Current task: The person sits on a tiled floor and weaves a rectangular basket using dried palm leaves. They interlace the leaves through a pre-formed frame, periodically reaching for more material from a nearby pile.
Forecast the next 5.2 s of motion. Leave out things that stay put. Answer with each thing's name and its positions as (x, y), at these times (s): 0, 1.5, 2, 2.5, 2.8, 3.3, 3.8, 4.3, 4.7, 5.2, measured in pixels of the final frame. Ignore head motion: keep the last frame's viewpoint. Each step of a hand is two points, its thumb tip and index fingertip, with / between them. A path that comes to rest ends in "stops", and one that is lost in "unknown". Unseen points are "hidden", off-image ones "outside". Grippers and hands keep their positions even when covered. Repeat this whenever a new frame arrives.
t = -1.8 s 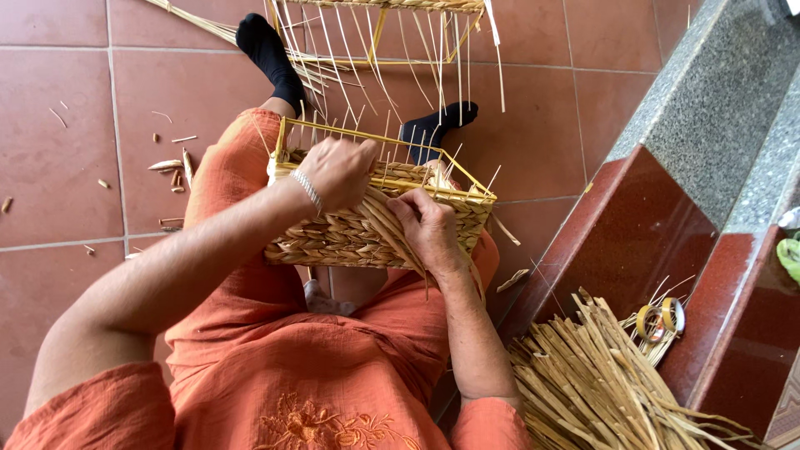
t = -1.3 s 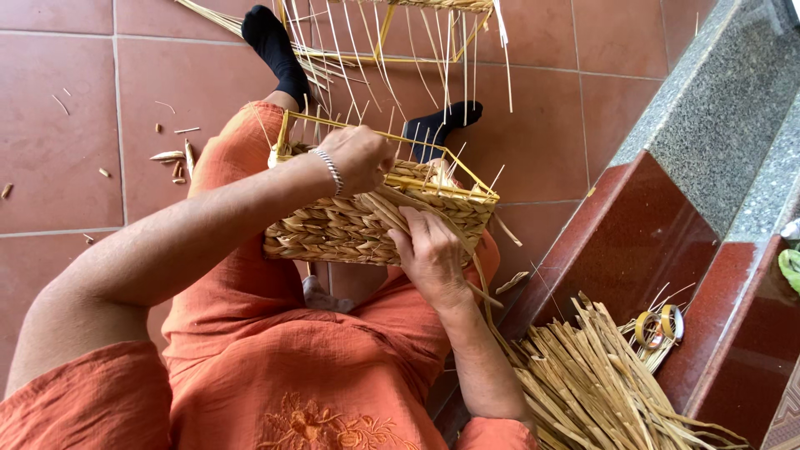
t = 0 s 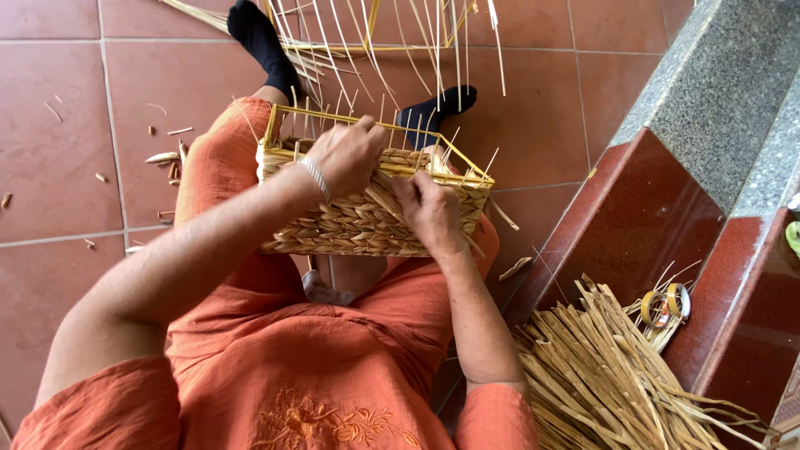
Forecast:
rectangular woven basket with yellow rim: (372, 198) (369, 194) (367, 188) (368, 194) (368, 193) (368, 180) (366, 179) (366, 187) (369, 190) (367, 196)
pale dried leaf strand: (394, 200) (382, 130) (420, 72) (431, 79) (412, 176) (335, 133) (342, 48) (372, 90) hidden hidden
long tan dried leaf strand: hidden (390, 232) (382, 226) (391, 222) (387, 208) (378, 182) (384, 188) (390, 194) stops
left hand: (370, 158)/(368, 149) (376, 179)/(380, 174) (361, 135)/(373, 140) (370, 169)/(389, 169) (355, 134)/(360, 131) (293, 73)/(274, 65) (355, 149)/(327, 152) (407, 158)/(402, 157) (427, 164)/(424, 165) (419, 183)/(428, 165)
right hand: (395, 178)/(411, 193) (390, 186)/(388, 176) (382, 192)/(385, 178) (380, 173)/(377, 168) (396, 187)/(389, 176) (378, 193)/(394, 172) (375, 190)/(379, 175) (384, 193)/(376, 184) (396, 221)/(390, 213) (397, 222)/(391, 213)

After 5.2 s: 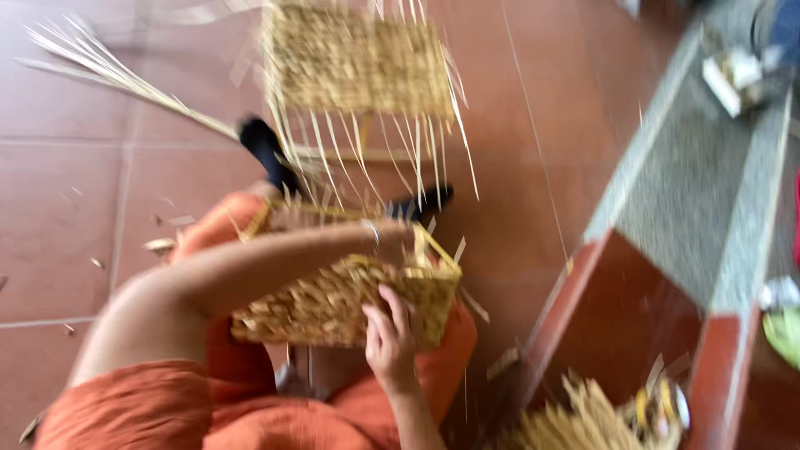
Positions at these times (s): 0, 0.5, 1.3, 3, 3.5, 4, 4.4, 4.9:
rectangular woven basket with yellow rim: (348, 288) (345, 280) (348, 286) (328, 289) (305, 274) (282, 259) (264, 248) (180, 275)
long tan dried leaf strand: (372, 286) (373, 281) (398, 325) (431, 336) hidden hidden hidden hidden
left hand: (399, 276)/(408, 259) (397, 263)/(406, 249) (389, 265)/(393, 250) (313, 258)/(306, 250) outside outside outside outside
right hand: (373, 315)/(367, 305) (374, 308)/(372, 300) (393, 265)/(397, 248) (514, 414)/(522, 431) unknown

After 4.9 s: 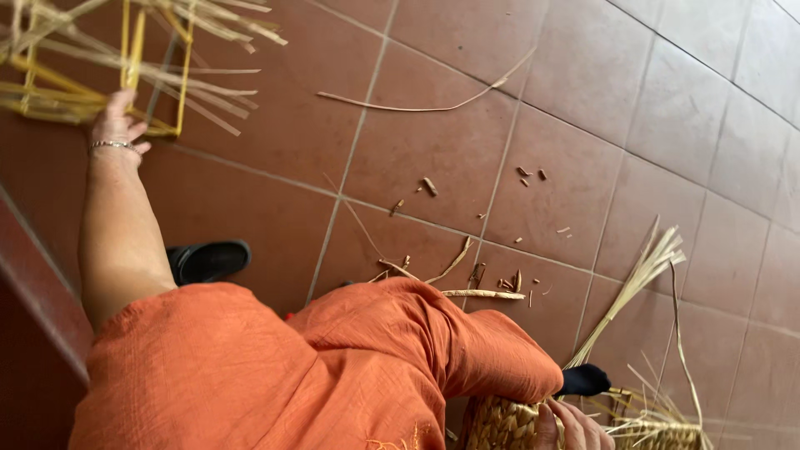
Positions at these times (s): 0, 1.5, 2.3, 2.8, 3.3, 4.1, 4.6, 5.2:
rectangular woven basket with yellow rim: (531, 423) outside outside outside outside outside outside outside
bare yellow wire basket frame with ribs: (94, 63) (630, 239) (582, 360) stops
left hand: (135, 81)/(114, 95) (575, 297)/(573, 281) outside outside outside outside outside outside
right hand: (547, 405)/(556, 401) outside outside outside outside outside outside outside

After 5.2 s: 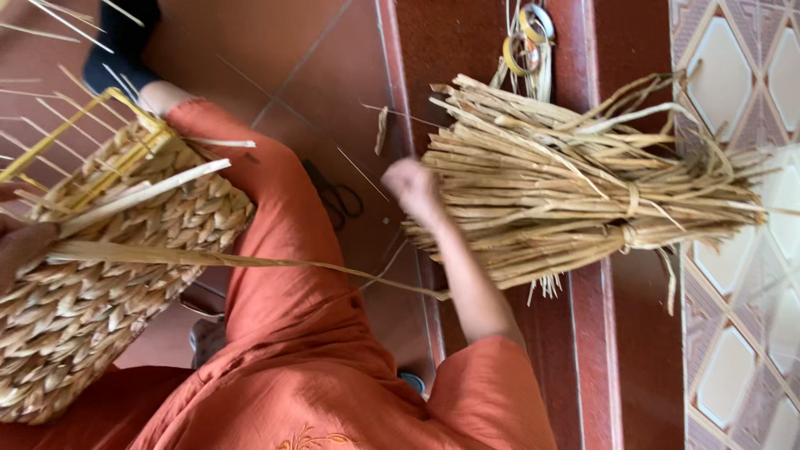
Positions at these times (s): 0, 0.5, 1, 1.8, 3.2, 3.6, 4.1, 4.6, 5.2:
rectangular woven basket with yellow rim: (106, 256) (106, 259) (57, 237) (58, 234) (63, 229) (62, 231) (42, 237) (42, 236) (62, 235)
long tan dried leaf strand: (244, 260) (241, 261) (203, 219) (156, 193) (205, 171) hidden hidden hidden hidden
thin curved dried leaf strand: hidden (457, 104) (277, 148) (181, 111) (202, 126) (272, 132) (263, 121) hidden hidden
left hand: (72, 223)/(43, 197) (61, 232)/(42, 222) (75, 209)/(70, 203) (70, 169)/(28, 136) (86, 138)/(77, 137) (129, 155)/(116, 129) (140, 169)/(116, 134) (141, 173)/(125, 150) (122, 144)/(110, 134)
right hand: (389, 181)/(390, 179) (427, 106)/(417, 97) (187, 182)/(175, 171) (132, 191)/(140, 170) (149, 145)/(164, 135) (170, 170)/(124, 121) (111, 134)/(96, 132) (120, 124)/(112, 112) (141, 138)/(153, 130)

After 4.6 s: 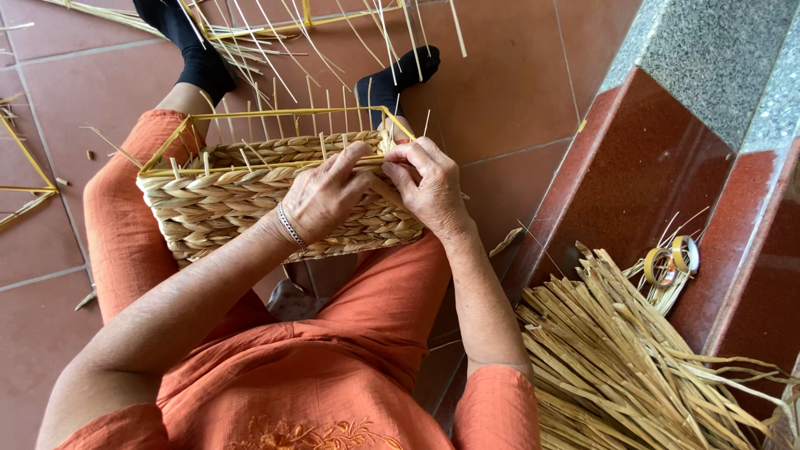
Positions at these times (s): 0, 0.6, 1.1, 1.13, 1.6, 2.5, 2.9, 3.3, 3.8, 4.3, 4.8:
rectangular woven basket with yellow rim: (285, 190) (287, 192) (280, 196) (276, 196) (285, 210) (281, 212) (289, 195) (286, 191) (285, 190) (291, 182) (309, 165)
long tan dried leaf strand: hidden hidden hidden hidden (358, 236) (411, 253) hidden hidden hidden hidden hidden
thin curved dried leaf strand: hidden hidden (450, 196) (446, 199) (369, 209) (416, 225) (409, 218) (402, 210) (392, 201) (430, 205) (432, 170)
long flat dried leaf strand: hidden hidden hidden hidden (608, 350) (561, 272) (497, 214) (516, 181) (473, 180) (523, 169) (448, 157)
left hand: (361, 190)/(369, 174) (361, 162)/(362, 154) (352, 173)/(367, 148) (350, 171)/(364, 148) (293, 160)/(288, 172) (339, 178)/(342, 177) (352, 186)/(356, 176) (355, 192)/(355, 183) (368, 164)/(371, 138) (396, 169)/(399, 148) (407, 140)/(398, 130)
right hand: (387, 162)/(392, 155) (385, 174)/(395, 174) (404, 219)/(414, 219) (407, 225)/(415, 226) (577, 304)/(572, 304) (513, 223)/(514, 218) (388, 180)/(387, 172) (372, 166)/(379, 164) (385, 210)/(407, 196) (411, 140)/(414, 136) (431, 114)/(430, 114)

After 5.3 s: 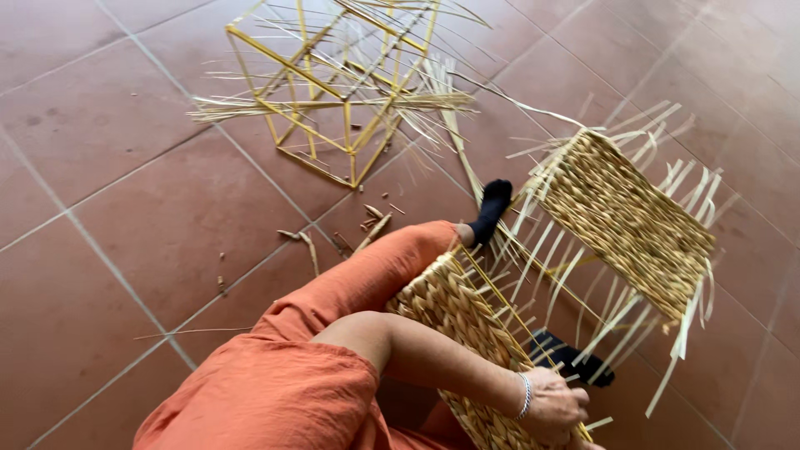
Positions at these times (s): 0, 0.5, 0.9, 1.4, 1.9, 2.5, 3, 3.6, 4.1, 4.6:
rectangular woven basket with yellow rim: (481, 350) (469, 353) (464, 378) (453, 371) (463, 378) (461, 381) (462, 379) (444, 367) (441, 361) (440, 358)
left hand: (559, 438)/(561, 430) (552, 444)/(576, 444) outside/(557, 448) (529, 435)/(536, 430) outside outside outside outside/(539, 440) outside/(530, 440) outside/(528, 443)
right hand: (574, 403)/(570, 404) (583, 434)/(591, 445) outside outside outside outside outside outside outside outside

